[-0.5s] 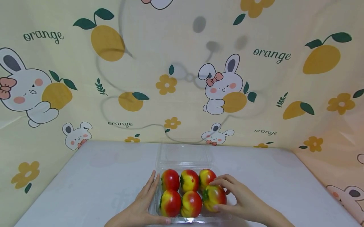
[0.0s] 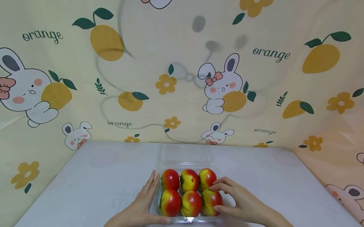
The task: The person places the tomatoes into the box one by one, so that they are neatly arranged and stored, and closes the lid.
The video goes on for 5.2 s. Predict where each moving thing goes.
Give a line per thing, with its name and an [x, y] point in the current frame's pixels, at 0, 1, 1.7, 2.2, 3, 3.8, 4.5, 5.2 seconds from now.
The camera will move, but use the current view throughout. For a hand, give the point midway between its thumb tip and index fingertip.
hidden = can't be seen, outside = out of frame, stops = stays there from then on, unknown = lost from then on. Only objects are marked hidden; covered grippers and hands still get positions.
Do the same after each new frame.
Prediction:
clear plastic box with hinged lid: [191, 187] [191, 187] [191, 187] [190, 187] [192, 186] [192, 184] [194, 181] [195, 181]
right hand: [214, 199] [222, 162] [216, 156] [214, 155] [215, 150] [219, 146] [228, 143] [230, 146]

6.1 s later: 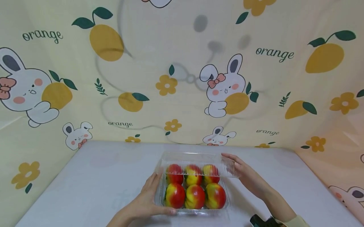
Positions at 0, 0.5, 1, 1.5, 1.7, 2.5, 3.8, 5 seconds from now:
left hand: [173, 185] [168, 177] [166, 170] [168, 174] [169, 175] [167, 183] [164, 188] [159, 187]
right hand: [229, 158] [229, 163] [231, 168] [230, 173] [229, 174] [229, 178] [231, 189] [237, 185]

